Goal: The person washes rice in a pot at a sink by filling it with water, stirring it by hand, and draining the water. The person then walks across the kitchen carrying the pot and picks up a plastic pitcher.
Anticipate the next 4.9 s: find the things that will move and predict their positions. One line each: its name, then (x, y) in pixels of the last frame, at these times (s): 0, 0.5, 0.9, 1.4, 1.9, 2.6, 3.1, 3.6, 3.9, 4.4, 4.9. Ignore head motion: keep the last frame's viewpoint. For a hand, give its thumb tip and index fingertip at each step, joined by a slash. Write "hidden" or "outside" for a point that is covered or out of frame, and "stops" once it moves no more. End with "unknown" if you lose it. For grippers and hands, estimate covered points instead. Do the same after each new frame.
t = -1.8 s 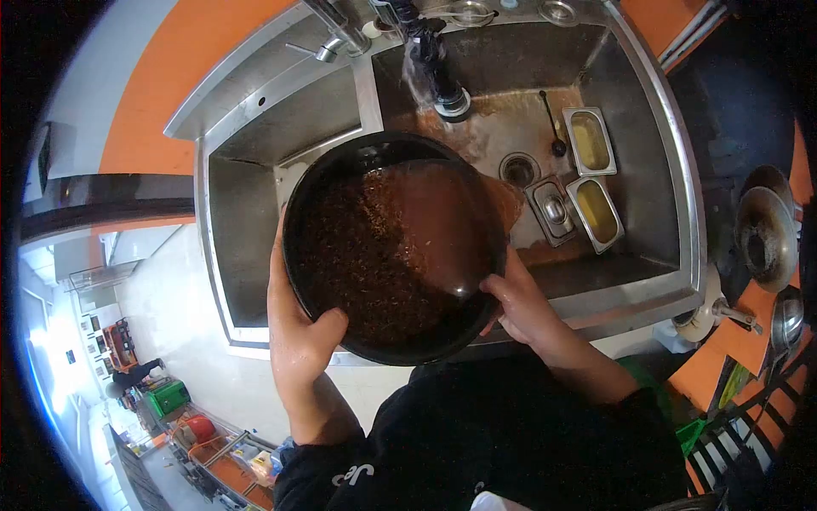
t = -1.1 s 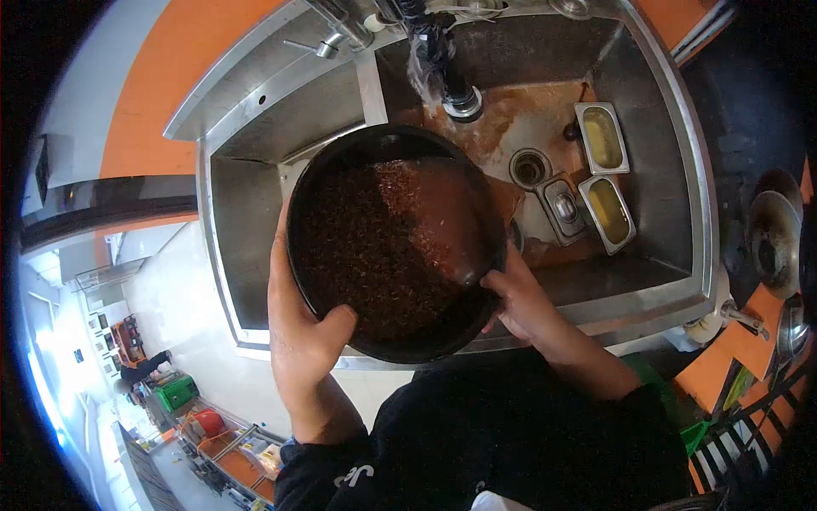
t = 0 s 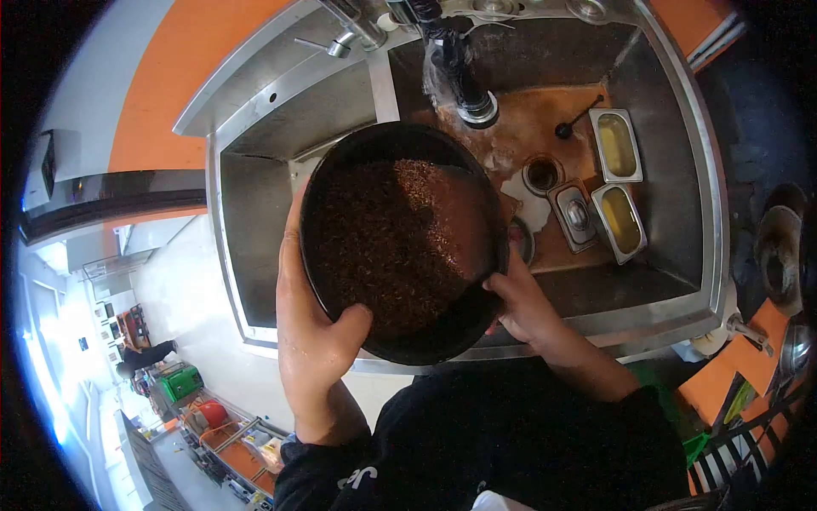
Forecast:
black pot of rice: (403, 243) (405, 235) (405, 228) (446, 206) (514, 153) (488, 126) stops
small black ladle: (578, 118) (578, 118) (578, 118) (578, 118) (578, 118) (580, 136) (566, 169) (506, 218) (469, 247) (334, 260) (334, 260)
left hand: (353, 313)/(314, 192) (359, 304)/(319, 179) (367, 292)/(323, 169) (404, 253)/(370, 140) (473, 192)/(454, 165) (472, 178)/(461, 170) (468, 240)/(470, 220) (426, 261)/(432, 239) (309, 292)/(314, 278) (318, 346)/(312, 336) (333, 348)/(327, 343)
right hand: (488, 280)/(487, 236) (488, 276)/(488, 231) (488, 266)/(485, 228) (522, 253)/(517, 215) (562, 160)/(573, 139) (557, 153)/(555, 154) (573, 167)/(566, 161) (562, 206)/(558, 201) (464, 285)/(451, 267) (502, 187)/(494, 184) (481, 131)/(477, 111)

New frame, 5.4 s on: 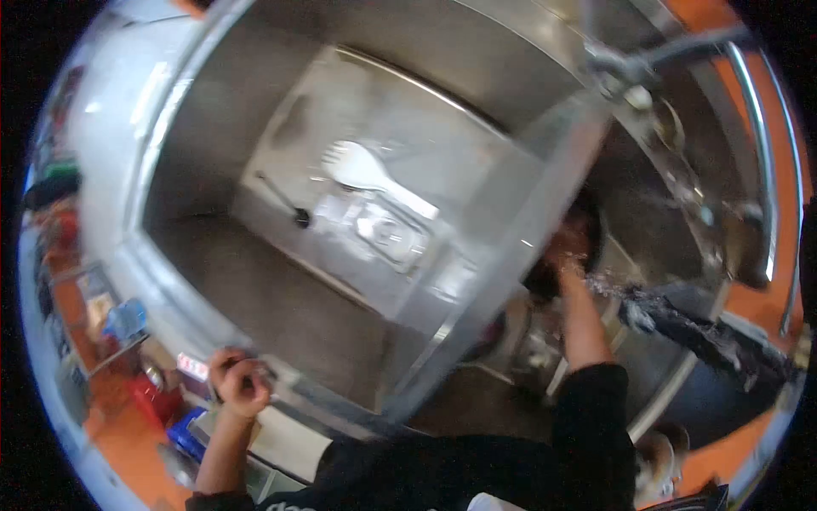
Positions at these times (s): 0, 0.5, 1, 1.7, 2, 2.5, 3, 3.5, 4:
right hand: (542, 230)/(555, 206) (547, 209)/(561, 195) (559, 210)/(573, 202) (545, 206)/(560, 187) (537, 225)/(530, 203) (542, 195)/(547, 183) (517, 218)/(519, 197) (510, 229)/(511, 212) (558, 217)/(569, 199)

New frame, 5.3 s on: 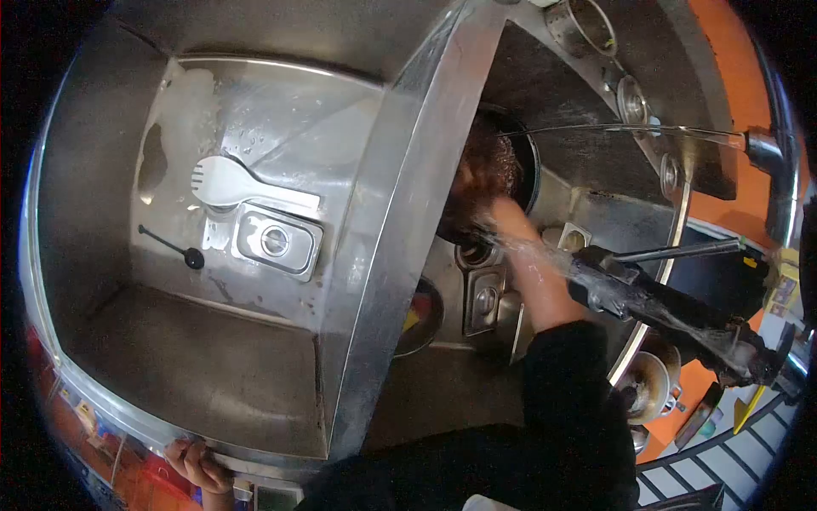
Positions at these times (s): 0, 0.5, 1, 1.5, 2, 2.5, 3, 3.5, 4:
right hand: (449, 195)/(452, 167) (437, 150)/(435, 140) (433, 186)/(432, 163) (429, 151)/(435, 132) (459, 151)/(466, 127) (423, 160)/(425, 137) (447, 168)/(456, 134) (473, 158)/(484, 128) (446, 187)/(456, 155)

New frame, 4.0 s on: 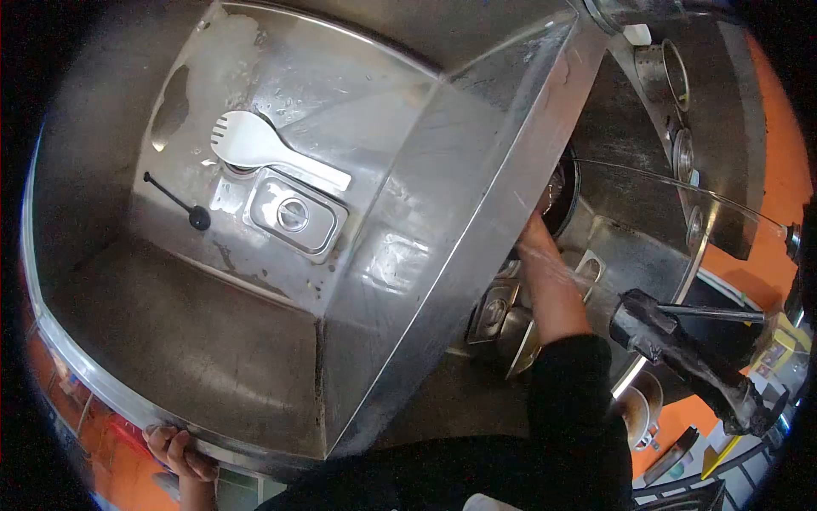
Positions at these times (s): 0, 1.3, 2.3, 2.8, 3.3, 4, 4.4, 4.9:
right hand: (485, 193)/(501, 163) (495, 195)/(509, 168) (489, 169)/(504, 138) (489, 213)/(502, 190) (490, 254)/(495, 228) (525, 259)/(535, 239) (480, 209)/(487, 196) (535, 236)/(539, 223)

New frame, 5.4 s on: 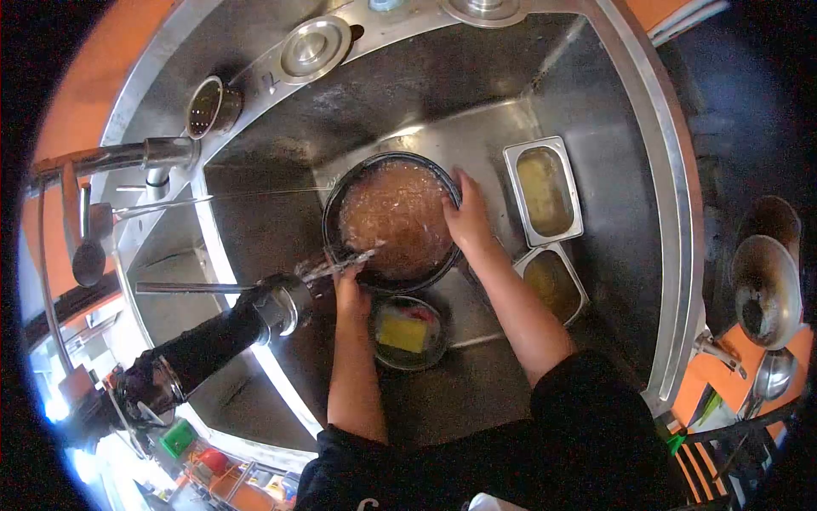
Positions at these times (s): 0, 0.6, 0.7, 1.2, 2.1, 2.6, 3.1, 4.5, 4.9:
black pot of rice: (394, 222) (436, 270) (444, 298) (431, 392) (411, 417) (406, 416) (411, 422) stops
left hand: (357, 265)/(335, 250) (388, 334)/(356, 282) (391, 360)/(360, 300) (382, 459)/(345, 395) (361, 480)/(316, 424) (362, 484)/(317, 426) (367, 483)/(326, 433) (376, 497)/(322, 438) (380, 504)/(323, 445)
right hand: (447, 198)/(449, 178) (512, 266)/(499, 221) (524, 296)/(516, 241) (510, 378)/(518, 315) (484, 399)/(490, 335) (477, 396)/(482, 336) (478, 399)/(482, 340) (482, 406)/(480, 339) (484, 409)/(477, 343)

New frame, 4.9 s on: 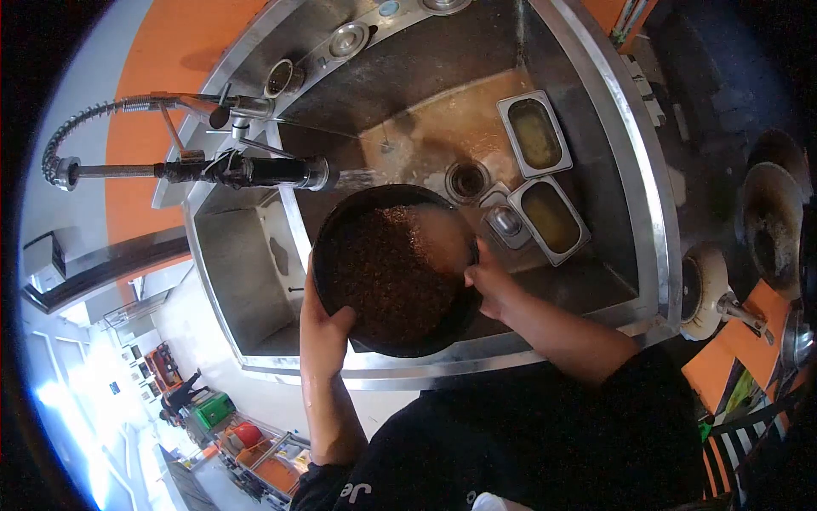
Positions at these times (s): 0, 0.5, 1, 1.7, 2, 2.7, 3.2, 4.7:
black pot of rice: (397, 270) (396, 268) (396, 269) (395, 270) (397, 269) (396, 270) (424, 225) (392, 160)
right hand: (465, 282)/(466, 234) (465, 284)/(464, 238) (464, 283)/(461, 238) (462, 285)/(460, 238) (462, 286)/(459, 241) (453, 284)/(446, 243) (486, 237)/(497, 196) (412, 139)/(426, 131)

